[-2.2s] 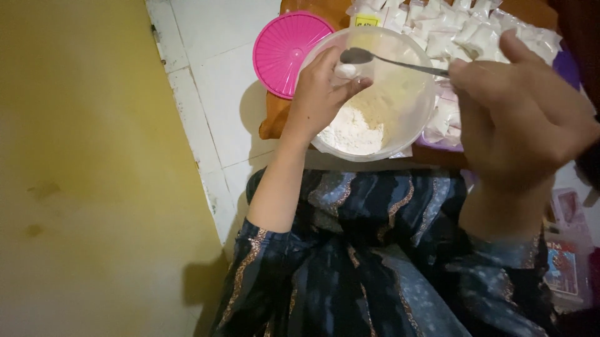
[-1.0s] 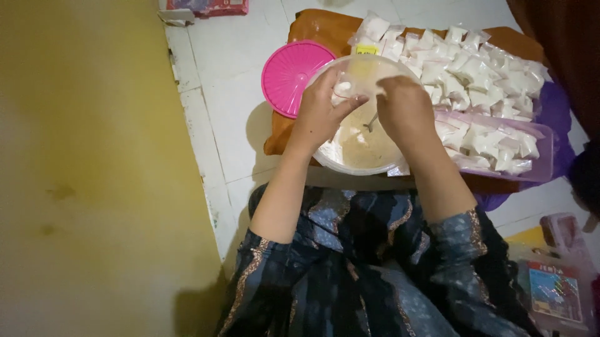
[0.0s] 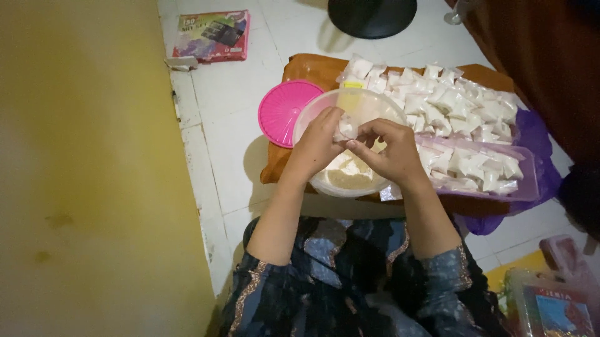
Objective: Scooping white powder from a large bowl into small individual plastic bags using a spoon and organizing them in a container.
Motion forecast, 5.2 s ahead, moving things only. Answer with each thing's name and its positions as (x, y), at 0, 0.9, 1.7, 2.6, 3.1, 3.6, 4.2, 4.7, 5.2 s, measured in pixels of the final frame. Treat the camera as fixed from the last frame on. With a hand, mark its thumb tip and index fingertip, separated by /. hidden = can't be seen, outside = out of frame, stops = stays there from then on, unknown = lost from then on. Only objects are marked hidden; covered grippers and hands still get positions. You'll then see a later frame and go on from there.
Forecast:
small plastic bag of white powder: (345, 129) (352, 133) (348, 135) (349, 139) (349, 139) (348, 143) (348, 143) (350, 142) (352, 138)
left hand: (347, 147)/(344, 119) (344, 124)/(343, 126) (342, 125)/(340, 128) (345, 127)/(342, 132) (345, 139)/(348, 130) (345, 144)/(347, 129) (345, 143)/(342, 131) (344, 137)/(337, 127) (340, 131)/(328, 125)
right hand: (352, 144)/(358, 138) (365, 124)/(366, 126) (359, 133)/(361, 133) (360, 139)/(359, 129) (358, 142)/(357, 124) (358, 145)/(358, 129) (355, 144)/(358, 128) (359, 138)/(362, 128) (369, 131)/(374, 124)

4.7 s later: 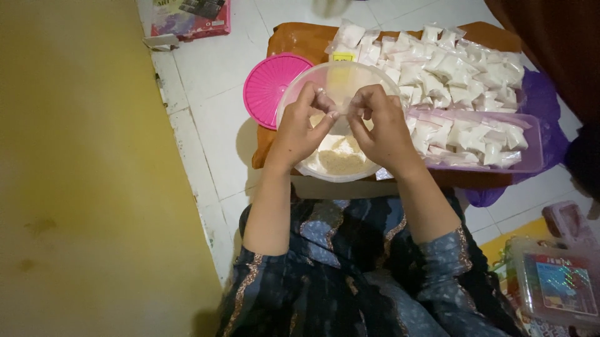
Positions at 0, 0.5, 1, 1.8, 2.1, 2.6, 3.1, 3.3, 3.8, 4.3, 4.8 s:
small plastic bag of white powder: (341, 120) (343, 115) (337, 121) (337, 120) (338, 119) (339, 117) (336, 118) (336, 117) (331, 119) (393, 106) (513, 129)
left hand: (335, 115)/(326, 104) (330, 108)/(317, 102) (331, 114)/(320, 107) (335, 124)/(331, 111) (336, 124)/(335, 114) (336, 122)/(331, 116) (327, 113)/(318, 116) (325, 110)/(315, 115) (322, 113)/(312, 116) (323, 113)/(316, 108) (322, 120)/(316, 114)
right hand: (352, 115)/(354, 104) (362, 106)/(367, 98) (350, 116)/(351, 101) (347, 120)/(344, 111) (347, 124)/(344, 113) (350, 125)/(344, 114) (353, 122)/(348, 111) (355, 120)/(351, 109) (345, 127)/(344, 119) (413, 95)/(415, 95) (541, 123)/(542, 116)

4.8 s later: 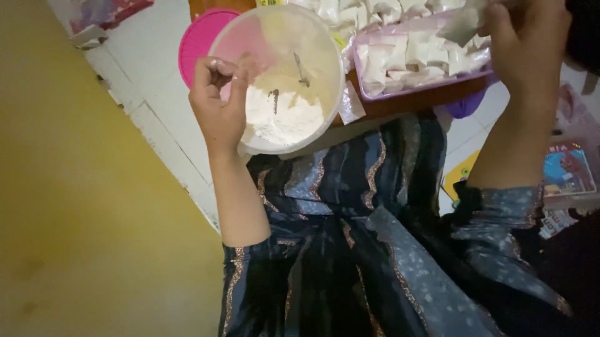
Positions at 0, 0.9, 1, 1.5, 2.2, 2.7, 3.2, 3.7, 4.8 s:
small plastic bag of white powder: (463, 25) (434, 37) hidden hidden hidden hidden hidden hidden hidden
small clear plastic bag: (350, 104) (350, 104) (350, 104) (352, 103) (331, 69) (249, 43) (261, 53) (267, 68) (271, 72)
left hand: (241, 74)/(229, 68) (246, 65)/(233, 62) (246, 65)/(231, 61) (245, 64)/(232, 60) (252, 62)/(245, 56) (243, 51)/(235, 40) (245, 53)/(243, 41) (247, 59)/(251, 51) (257, 56)/(258, 56)
right hand: (492, 10)/outside (427, 42)/(437, 33) (407, 65)/(410, 59) (353, 140)/(349, 115) (325, 87)/(326, 52) (266, 109)/(257, 79) (263, 43)/(265, 7) (280, 55)/(279, 47) (283, 58)/(276, 48)

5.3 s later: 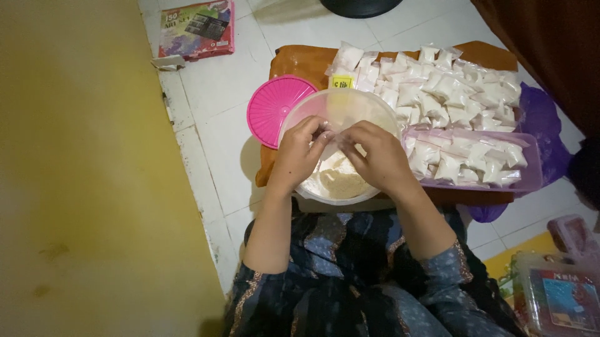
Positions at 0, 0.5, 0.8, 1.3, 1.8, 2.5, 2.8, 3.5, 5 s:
small clear plastic bag: (333, 145) (335, 149) (335, 148) (343, 134) (333, 137) (335, 142) (334, 139) (314, 128) (313, 127)
left hand: (331, 134)/(330, 134) (336, 138)/(332, 134) (332, 138)/(329, 126) (345, 157)/(337, 108) (343, 147)/(327, 120) (345, 161)/(331, 132) (345, 157)/(329, 130) (332, 131)/(315, 118) (333, 133)/(316, 114)
right hand: (348, 147)/(341, 143) (348, 139)/(347, 144) (351, 137)/(350, 145) (356, 141)/(346, 138) (346, 151)/(335, 138) (335, 157)/(340, 156) (337, 154)/(340, 151) (356, 127)/(357, 108) (345, 128)/(344, 125)

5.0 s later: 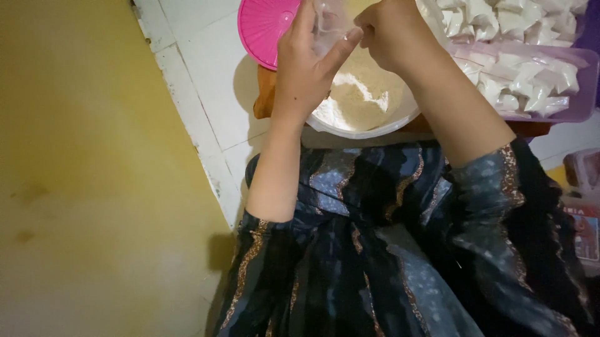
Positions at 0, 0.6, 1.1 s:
right hand: (367, 39)/(366, 34) (367, 33)/(365, 30) outside

